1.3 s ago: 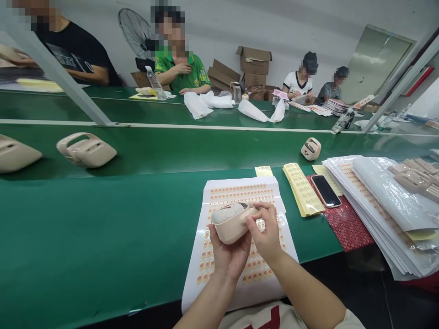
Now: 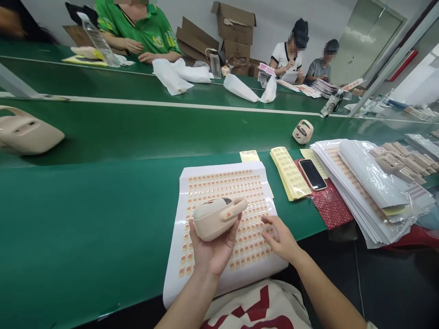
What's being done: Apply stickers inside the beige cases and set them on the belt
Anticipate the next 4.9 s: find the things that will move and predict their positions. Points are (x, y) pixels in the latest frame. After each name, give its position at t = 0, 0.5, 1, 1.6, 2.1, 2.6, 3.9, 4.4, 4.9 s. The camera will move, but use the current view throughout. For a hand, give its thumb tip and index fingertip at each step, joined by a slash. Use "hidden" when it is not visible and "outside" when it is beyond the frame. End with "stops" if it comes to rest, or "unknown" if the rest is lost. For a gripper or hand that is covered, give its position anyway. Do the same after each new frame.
beige case with handle: (216, 218) (216, 217) (237, 238) (235, 240) (235, 239) (231, 234) hidden (225, 195) (214, 190)
left hand: (195, 223)/(218, 202) (193, 221)/(212, 204) (238, 251)/(236, 218) (237, 251)/(235, 221) (236, 251)/(234, 220) (235, 250)/(227, 216) unknown
right hand: (262, 234)/(260, 219) (274, 254)/(273, 255) (250, 221)/(255, 222) (240, 229)/(247, 229) (242, 227)/(246, 230) (243, 236)/(235, 208) unknown

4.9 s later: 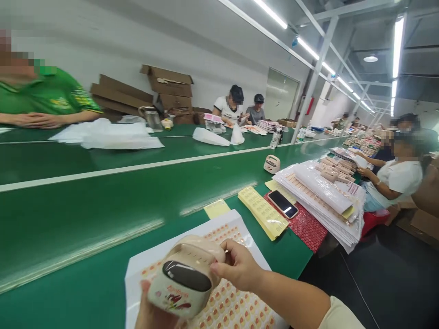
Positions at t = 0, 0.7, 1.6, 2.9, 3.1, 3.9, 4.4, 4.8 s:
beige case with handle: (185, 277) (173, 212) (128, 198) (151, 194) stops
right hand: (207, 272)/(215, 261) (183, 208)/(187, 206) (125, 200)/(129, 198) (195, 313)/(179, 300) unknown

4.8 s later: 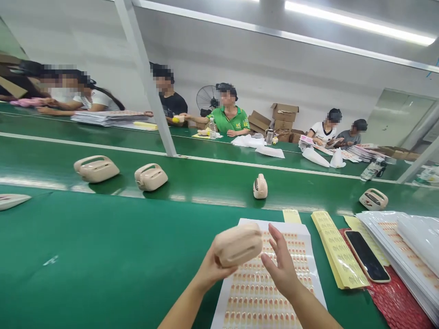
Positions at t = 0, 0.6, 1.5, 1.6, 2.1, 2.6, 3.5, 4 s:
beige case with handle: (238, 245) (259, 249) (242, 232) (243, 233) (245, 234) (238, 234) (234, 237) (234, 237)
left hand: (235, 267)/(231, 236) (244, 243)/(261, 236) (223, 235)/(240, 223) (225, 235)/(238, 224) (232, 235)/(237, 224) (220, 233)/(237, 225) (232, 235)/(232, 224) (231, 235)/(231, 224)
right hand: (264, 256)/(269, 231) (269, 232)/(263, 225) (294, 213)/(296, 216) (293, 213)/(295, 216) (294, 210)/(296, 213) (293, 207)/(293, 210) (247, 238)/(250, 240) (246, 238)/(250, 241)

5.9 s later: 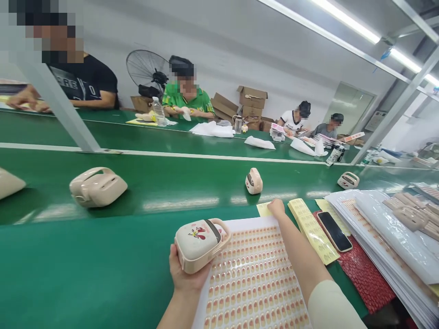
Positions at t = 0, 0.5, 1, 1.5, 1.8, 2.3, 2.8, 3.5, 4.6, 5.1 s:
beige case with handle: (200, 245) (196, 241) (196, 245) (204, 250) (205, 248) (238, 285) (243, 280) (244, 280) (226, 279) (230, 281)
left hand: (173, 240)/(187, 230) (168, 250)/(189, 226) (167, 245)/(194, 229) (173, 251)/(198, 236) (179, 250)/(200, 231) (212, 291)/(235, 267) (222, 283)/(242, 257) (226, 281)/(247, 255) (200, 293)/(226, 267) (204, 294)/(230, 267)
right hand: (268, 201)/(271, 201) (271, 209)/(275, 203) outside/(280, 303) outside outside (264, 272)/(265, 275) (259, 273)/(263, 280) (263, 275)/(262, 277) unknown

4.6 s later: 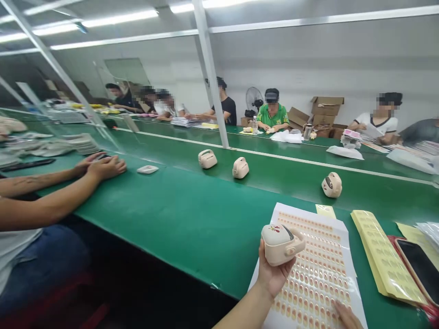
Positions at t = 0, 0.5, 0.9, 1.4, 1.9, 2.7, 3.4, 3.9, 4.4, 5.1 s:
beige case with handle: (281, 244) (282, 249) (290, 254) (299, 275) (297, 275) (295, 272) (301, 275) (305, 278) (311, 222) (304, 179)
left hand: (264, 241)/(281, 236) (266, 244)/(284, 241) (281, 257)/(288, 241) (295, 314)/(299, 252) (293, 305)/(298, 254) (292, 299)/(296, 253) (296, 294)/(301, 257) (301, 312)/(306, 260) (296, 230)/(302, 221) (303, 242)/(308, 243)

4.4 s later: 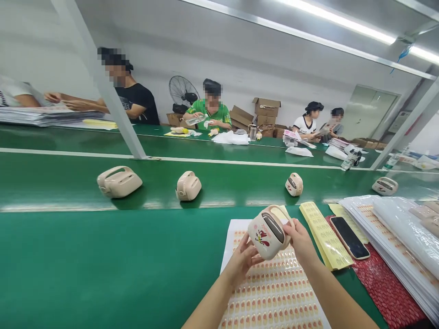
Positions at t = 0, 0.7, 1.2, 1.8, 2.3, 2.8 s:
beige case with handle: (269, 232) (255, 182) (258, 183) (258, 183) (259, 182) (220, 181)
left hand: (254, 248)/(259, 230) (263, 255)/(269, 251) (263, 254)/(267, 250) (263, 253)/(267, 250) (264, 255)/(268, 250) (266, 257)/(269, 254)
right hand: (282, 225)/(286, 230) (256, 179)/(259, 181) (278, 190)/(279, 190) (266, 188)/(269, 186) (258, 177)/(260, 179) (219, 176)/(223, 178)

